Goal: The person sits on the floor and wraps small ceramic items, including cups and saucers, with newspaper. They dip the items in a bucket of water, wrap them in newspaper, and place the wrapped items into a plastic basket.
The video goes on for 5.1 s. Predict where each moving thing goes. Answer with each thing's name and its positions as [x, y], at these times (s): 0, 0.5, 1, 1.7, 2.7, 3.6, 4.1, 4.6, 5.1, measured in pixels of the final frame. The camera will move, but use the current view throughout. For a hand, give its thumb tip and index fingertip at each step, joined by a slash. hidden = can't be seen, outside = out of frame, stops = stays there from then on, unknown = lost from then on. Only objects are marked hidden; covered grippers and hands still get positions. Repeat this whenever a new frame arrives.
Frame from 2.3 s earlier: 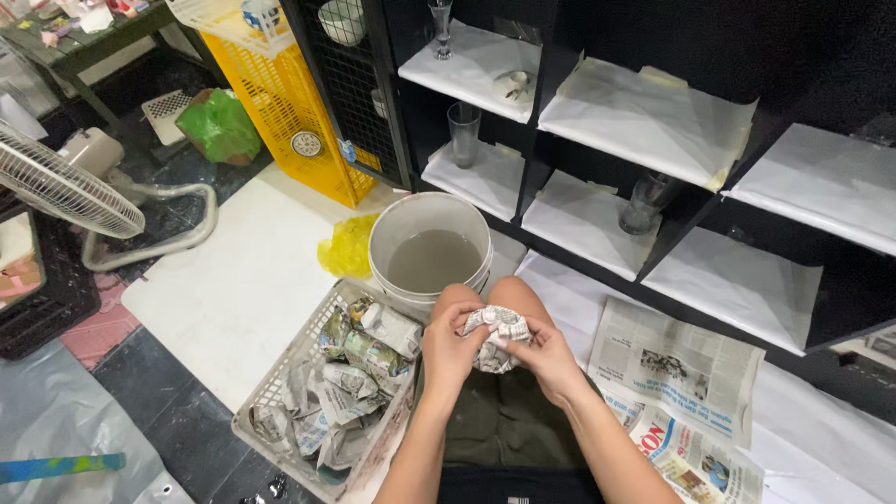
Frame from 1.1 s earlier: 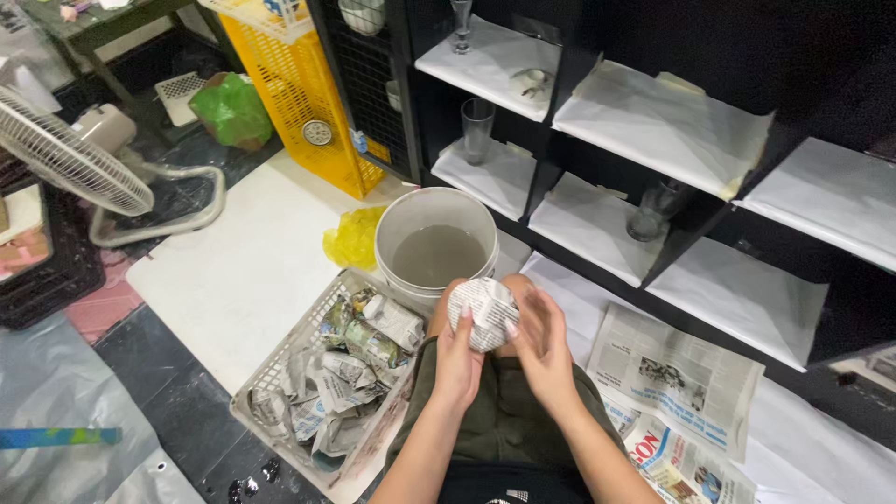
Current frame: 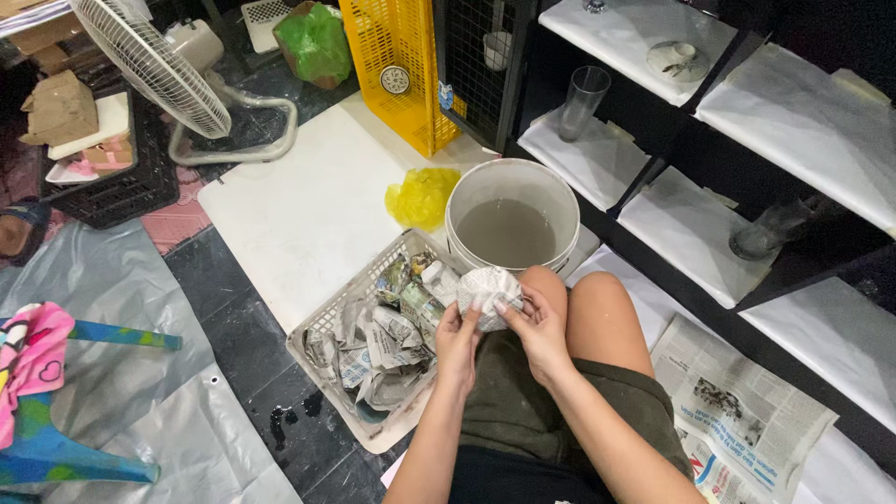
round newspaper-wrapped bundle: [489, 295] [458, 287] [436, 271] [448, 272] [447, 284] stops
newspaper sheet with red headline: hidden hidden hidden hidden [366, 352] [380, 369] [376, 327] [464, 254] [567, 301]
left hand: [476, 305]/[477, 297] [452, 300]/[445, 292] [429, 283]/[414, 294] [446, 293]/[430, 283] [388, 355]/[375, 351] [367, 364]/[365, 366] [368, 331]/[368, 328] [387, 277]/[384, 265] [501, 278]/[501, 270]
right hand: [503, 307]/[511, 284] [487, 303]/[488, 285] [466, 298]/[465, 297] [465, 305]/[467, 302] [439, 337]/[434, 324] [438, 345]/[434, 335] [406, 366]/[397, 330] [497, 288]/[494, 272] [672, 310]/[639, 297]

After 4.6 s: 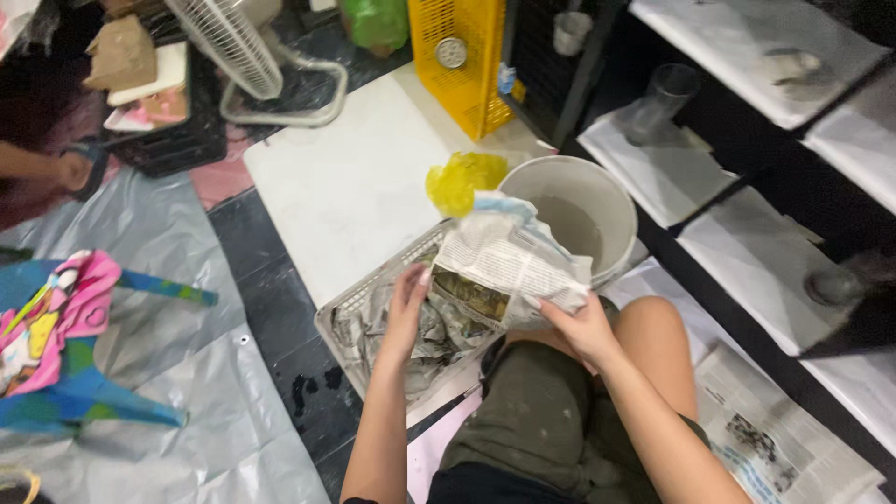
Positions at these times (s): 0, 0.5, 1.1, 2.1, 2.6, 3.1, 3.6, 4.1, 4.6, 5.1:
newspaper sheet with red headline: [507, 266] [615, 334] [612, 369] [607, 367] [624, 372] [624, 364] [635, 364] [638, 377] [645, 383] [579, 332]
small white ceramic saucer: [794, 71] [794, 71] [794, 71] [794, 71] [794, 71] [794, 71] [794, 71] [771, 75] [703, 92] [571, 245]
left hand: [424, 280]/[422, 266] [546, 304]/[547, 292] [596, 354]/[590, 301] [538, 325]/[523, 302] [540, 312]/[535, 307] [537, 303]/[536, 301] [561, 285]/[563, 287] [571, 294]/[572, 295] [565, 305]/[564, 302] [525, 288]/[523, 285]
right hand: [539, 307]/[537, 289] [735, 363]/[696, 338] [685, 415]/[700, 417] [691, 373]/[690, 372] [718, 386]/[705, 386] [723, 392]/[709, 397] [760, 321]/[807, 305] [721, 98]/[774, 54] [709, 118]/[708, 91] [577, 239]/[576, 238]

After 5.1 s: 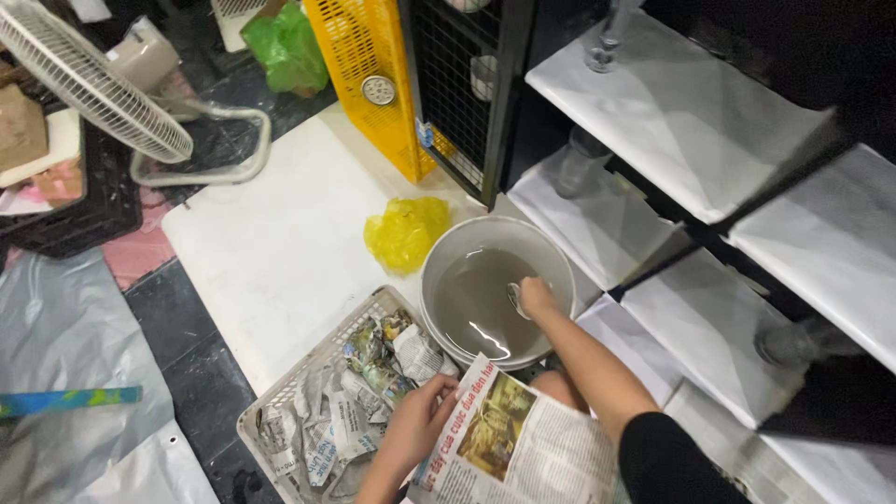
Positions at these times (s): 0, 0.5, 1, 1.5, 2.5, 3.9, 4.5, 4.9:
newspaper sheet with red headline: [518, 448] [509, 413] [525, 438] [532, 443] [530, 464] [526, 476] [536, 488] [574, 467]
small white ceramic saucer: [519, 298] [491, 314] [511, 275] [531, 236] [545, 227] [537, 270] [558, 295] [668, 393]
left hand: [456, 399]/[454, 392] [455, 391]/[455, 383] [453, 395]/[453, 390] [452, 400]/[455, 396] [451, 412]/[452, 407] [447, 416]/[450, 409] [454, 414]/[454, 406] [468, 416]/[467, 407]
right hand: [524, 293]/[523, 291] [498, 307]/[496, 300] [528, 273]/[517, 265] [552, 238]/[549, 232] [568, 212]/[560, 213] [526, 278]/[524, 273] [561, 297]/[562, 281] [689, 392]/[682, 376]

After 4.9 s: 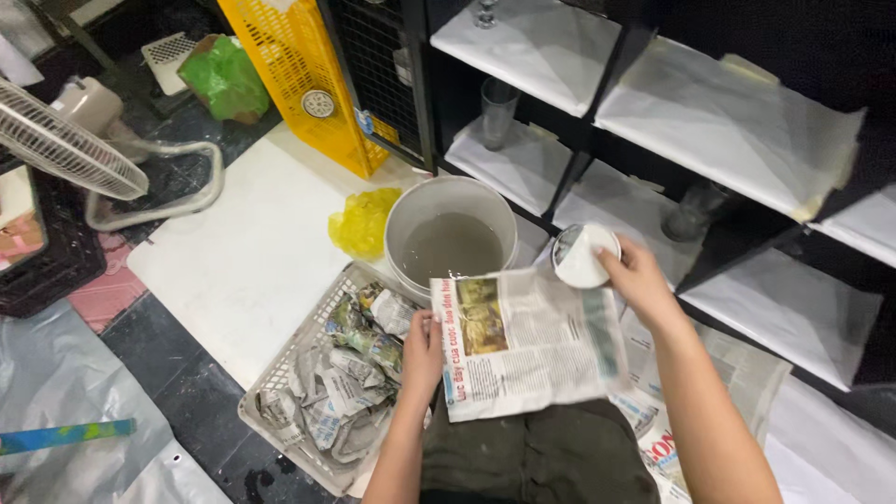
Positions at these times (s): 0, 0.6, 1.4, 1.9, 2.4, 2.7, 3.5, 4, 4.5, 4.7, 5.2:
newspaper sheet with red headline: [529, 340] [524, 355] [527, 343] [529, 341] [526, 335] [524, 335] [520, 336] [535, 346] [534, 355] [527, 359] [515, 354]
left hand: [436, 320]/[435, 317] [476, 366]/[474, 364] [517, 418]/[508, 389] [520, 395]/[526, 373] [512, 364]/[511, 353] [503, 367]/[499, 355] [492, 336]/[492, 310] [508, 363]/[529, 337] [532, 409]/[531, 358] [520, 395]/[523, 355] [503, 379]/[518, 338]
right hand: [596, 248]/[592, 242] [554, 370]/[541, 351] [554, 423]/[534, 391] [566, 410]/[553, 372] [558, 368]/[569, 351] [520, 403]/[536, 348] [548, 373]/[556, 355] [542, 348]/[567, 301] [550, 359]/[547, 344] [535, 411]/[529, 362] [531, 386]/[524, 361]

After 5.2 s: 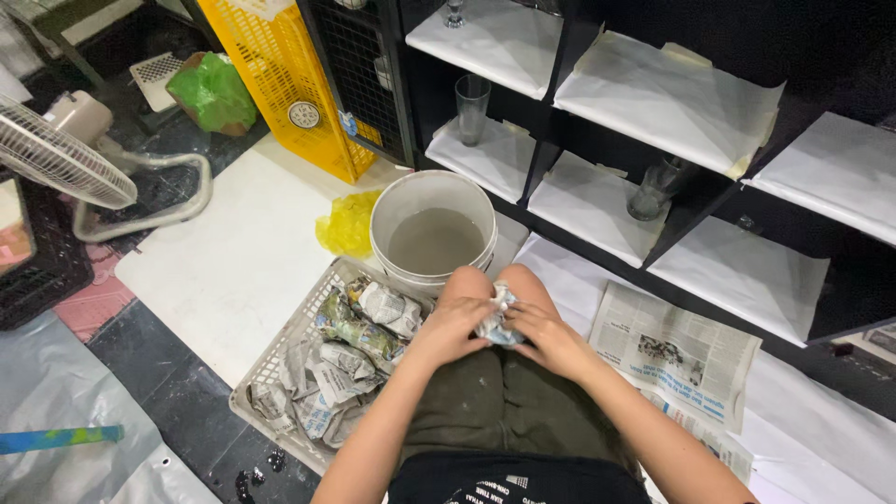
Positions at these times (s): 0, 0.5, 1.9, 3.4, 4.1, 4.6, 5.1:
newspaper sheet with red headline: [498, 319] [492, 300] [472, 292] [474, 298] [412, 293] [355, 299] [352, 291]
left hand: [489, 344]/[499, 304] [491, 291]/[485, 278] [463, 292]/[486, 276] [483, 299]/[475, 279] [399, 306]/[421, 293] [353, 305]/[354, 300] [358, 302]/[344, 309]
right hand: [515, 348]/[506, 326] [518, 303]/[509, 298] [478, 316]/[482, 276] [497, 315]/[492, 287] [448, 309]/[426, 293] [406, 327]/[405, 301] [415, 335]/[409, 319]

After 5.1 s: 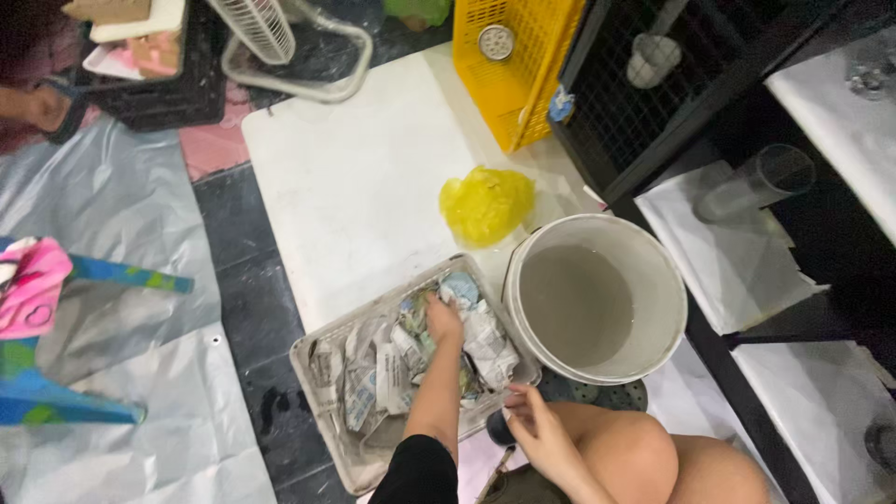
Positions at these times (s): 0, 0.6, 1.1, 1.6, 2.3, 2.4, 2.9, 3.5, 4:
newspaper sheet with black-and-white photo: hidden [368, 395] [356, 403] [349, 398] [562, 392] [617, 430] [646, 484] [636, 490] [608, 456]
left hand: [456, 300]/[437, 297] [340, 406]/[330, 383] [338, 418]/[335, 409] [306, 400]/[310, 393] [440, 413]/[422, 374] [492, 443]/[488, 402] outside/[609, 473] outside/[616, 495] [565, 442]/[540, 397]
right hand: [511, 419]/[512, 390] [435, 404]/[432, 394] [444, 414]/[446, 402] [422, 411]/[428, 406] [617, 435]/[624, 402] [658, 478]/[675, 444] outside [660, 501]/[691, 461] [693, 478]/[685, 450]

